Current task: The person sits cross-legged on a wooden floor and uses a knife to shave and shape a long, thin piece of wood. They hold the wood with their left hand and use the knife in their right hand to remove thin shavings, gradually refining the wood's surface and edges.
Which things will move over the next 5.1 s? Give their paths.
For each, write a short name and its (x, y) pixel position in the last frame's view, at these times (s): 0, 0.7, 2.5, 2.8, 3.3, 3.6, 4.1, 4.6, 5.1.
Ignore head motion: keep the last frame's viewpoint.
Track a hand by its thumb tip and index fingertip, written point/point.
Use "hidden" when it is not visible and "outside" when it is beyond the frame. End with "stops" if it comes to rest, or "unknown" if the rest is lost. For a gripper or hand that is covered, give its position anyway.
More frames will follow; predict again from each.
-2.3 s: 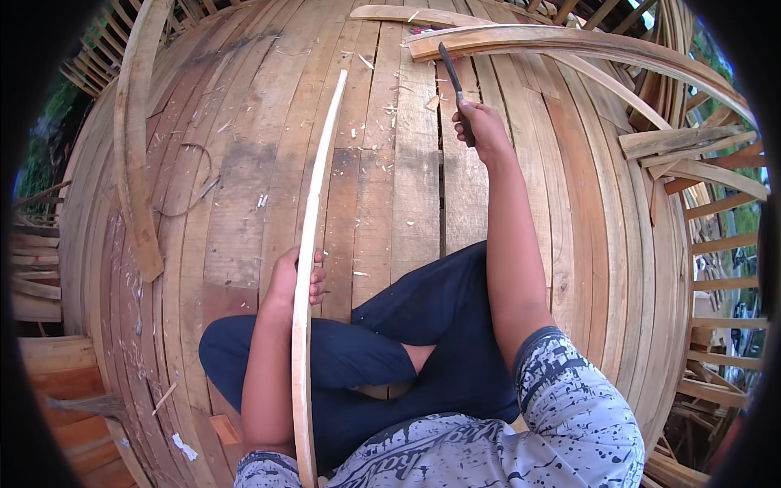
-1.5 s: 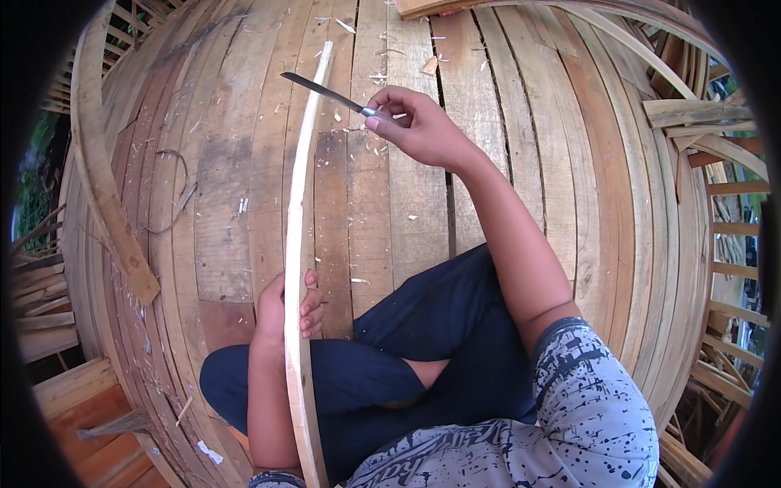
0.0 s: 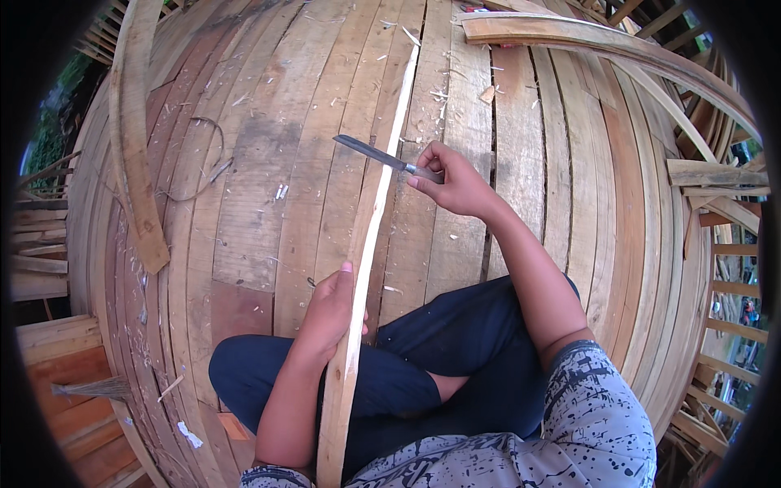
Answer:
long thin pale wooden stick: (365, 250) (371, 251) (362, 249) (360, 249) (360, 251) (359, 249) (356, 248) (355, 249) (349, 250)
steel knife with dark handle: (395, 162) (390, 172) (374, 185) (372, 189) (373, 187) (388, 169) (388, 168) (366, 193) (352, 212)
left hand: (348, 262)/(367, 286) (353, 271)/(367, 297) (340, 271)/(358, 302) (339, 271)/(355, 304) (336, 273)/(354, 303) (335, 270)/(353, 301) (335, 270)/(353, 301) (332, 268)/(351, 299) (328, 266)/(351, 293)
right hand: (412, 172)/(417, 173) (407, 167)/(431, 192) (393, 175)/(419, 199) (389, 186)/(414, 210) (392, 183)/(417, 212) (397, 168)/(420, 202) (400, 168)/(421, 200) (381, 188)/(407, 217) (371, 204)/(400, 232)

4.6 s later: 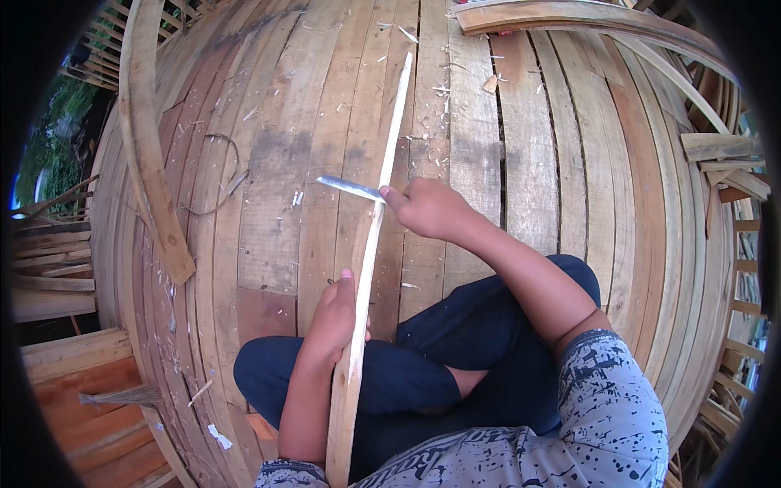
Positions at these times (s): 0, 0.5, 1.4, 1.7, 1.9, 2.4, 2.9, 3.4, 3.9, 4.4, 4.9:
long thin pale wooden stick: (367, 250) (362, 251) (343, 240) (353, 237) (352, 245) (344, 238) (354, 233) (356, 232) (349, 232) (363, 236) (329, 237)
steel knife with dark handle: (375, 195) (362, 214) (346, 252) (355, 249) (360, 225) (360, 210) (361, 205) (358, 204) (351, 206) (399, 130) (341, 244)
left hand: (346, 269)/(367, 298) (343, 267)/(366, 292) (340, 269)/(352, 287) (350, 271)/(359, 286) (352, 271)/(359, 285) (343, 271)/(350, 287) (352, 265)/(361, 280) (354, 266)/(363, 280) (345, 267)/(355, 282) (357, 279)/(367, 293) (327, 270)/(335, 283)
right hand: (388, 189)/(417, 215) (379, 205)/(411, 230) (362, 240)/(391, 249) (376, 222)/(396, 236) (389, 187)/(407, 204) (381, 199)/(402, 221) (383, 191)/(401, 212) (380, 190)/(400, 211) (371, 200)/(391, 217) (414, 125)/(432, 143) (357, 250)/(384, 241)

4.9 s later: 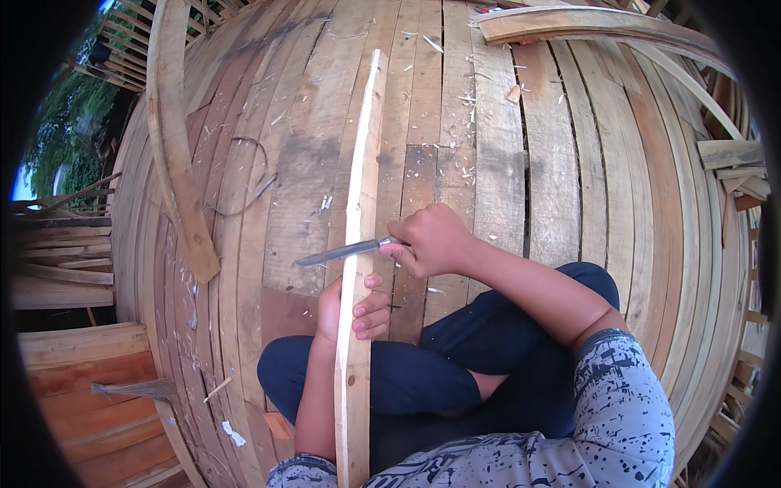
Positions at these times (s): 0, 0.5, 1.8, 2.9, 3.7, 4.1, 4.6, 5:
long thin pale wooden stick: (360, 238) (360, 237) (384, 238) (414, 240) (402, 246) (400, 248) (390, 246) (385, 248)
steel knife with dark handle: (371, 245) (364, 259) (386, 211) (434, 133) (405, 169) (411, 175) (399, 189) (412, 168)
left hand: (357, 270)/(365, 283) (358, 269)/(368, 282) (377, 272)/(386, 285) (400, 292)/(413, 311) (395, 292)/(400, 312) (395, 291)/(401, 309) (384, 288)/(391, 306) (380, 286)/(388, 303)
right hand: (387, 252)/(413, 243) (385, 236)/(411, 234) (402, 183)/(425, 208) (458, 129)/(466, 151) (421, 165)/(449, 195) (419, 175)/(453, 204) (407, 192)/(439, 218) (412, 178)/(441, 210)

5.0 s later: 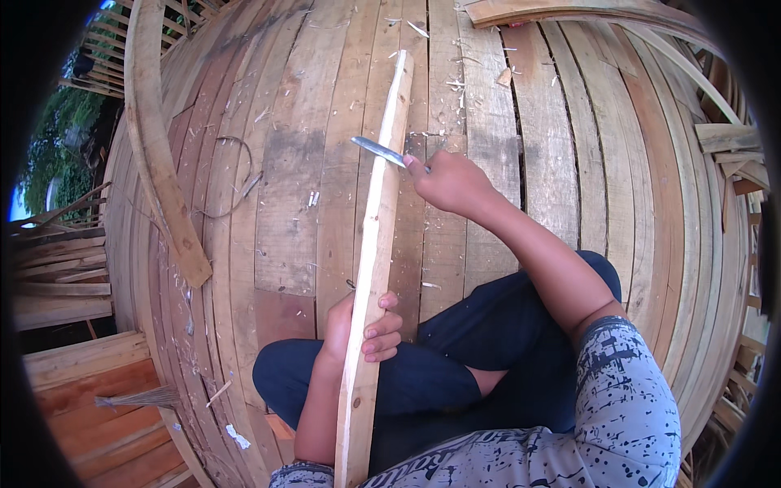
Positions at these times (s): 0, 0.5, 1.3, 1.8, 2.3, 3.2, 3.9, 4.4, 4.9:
long thin pale wooden stick: (375, 245) (375, 245) (368, 245) (370, 253) (373, 255) (358, 260) (346, 297) (346, 302) (343, 327)
steel knife with dark handle: (399, 160) (403, 155) (372, 199) (369, 218) (380, 197) (384, 175) (462, 192) stops
left hand: (371, 286)/(379, 303) (372, 284)/(380, 303) (365, 286)/(378, 306) (356, 280)/(374, 306) (359, 275)/(377, 301) (356, 274)/(370, 291) (347, 257)/(355, 269) (344, 260)/(353, 276) (316, 255)/(348, 270)
right hand: (399, 170)/(432, 202) (402, 164)/(435, 198) (385, 189)/(422, 220) (381, 210)/(422, 235) (388, 198)/(429, 223) (397, 177)/(424, 196) (451, 345)/(436, 317) (456, 293)/(484, 259) (332, 400)/(347, 387)

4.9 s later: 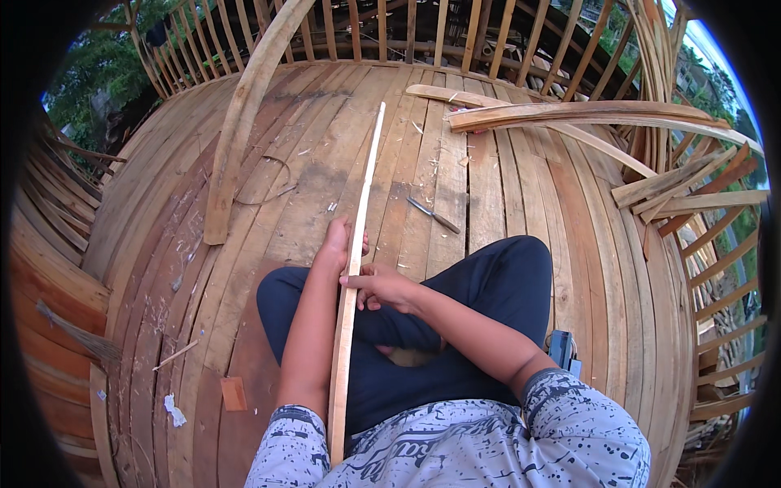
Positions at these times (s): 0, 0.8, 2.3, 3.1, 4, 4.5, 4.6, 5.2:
long thin pale wooden stick: (356, 248) (371, 237) (396, 214) (397, 218) (385, 214) (382, 213) stops
steel knife with dark handle: (433, 215) (433, 215) (408, 171) (415, 173) (393, 183) (398, 179) (404, 174) (388, 183)
left hand: (346, 214)/(363, 226) (372, 225)/(384, 235) (390, 221)/(396, 239) (384, 219)/(391, 237) (382, 214)/(396, 227) (380, 222)/(390, 229) stops
right hand: (342, 279)/(348, 289) (378, 220)/(386, 236) (413, 180)/(427, 197) (419, 179)/(430, 197) (401, 188)/(412, 208) (402, 185)/(412, 207) (403, 184)/(413, 206) (398, 187)/(407, 210)

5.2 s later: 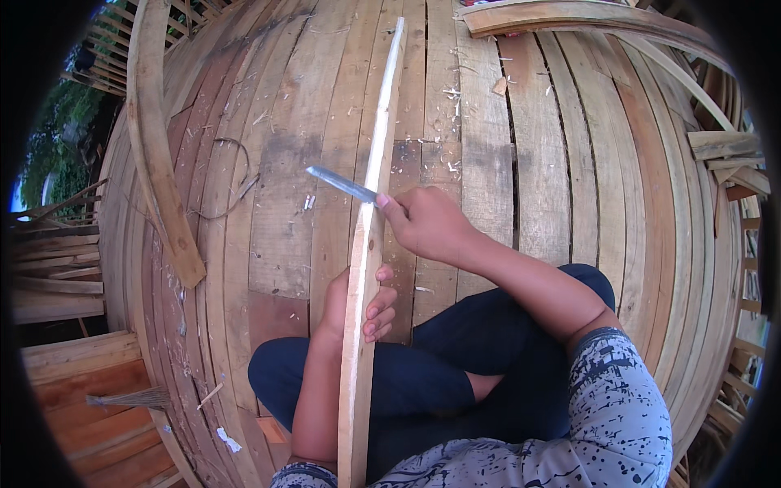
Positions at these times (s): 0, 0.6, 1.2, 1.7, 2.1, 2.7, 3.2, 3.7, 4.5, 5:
steel knife with dark handle: (367, 196) (380, 181) (377, 185) (369, 192) (392, 167) (375, 197) (382, 175) (391, 164) (396, 156) (388, 159)
left hand: (367, 260)/(381, 279) (364, 256)/(380, 274) (364, 256)/(379, 274) (354, 251)/(378, 276) (355, 254)/(375, 276) (353, 261)/(366, 289) (351, 272)/(368, 295) (349, 278)/(364, 301) (348, 271)/(362, 298) (348, 266)/(370, 289)
right hand: (390, 186)/(414, 215) (396, 178)/(418, 210) (389, 184)/(419, 214) (387, 184)/(417, 213) (394, 179)/(426, 208) (398, 181)/(428, 201) (400, 168)/(424, 187) (402, 167)/(426, 189) (396, 170)/(420, 193) (392, 169)/(418, 199)

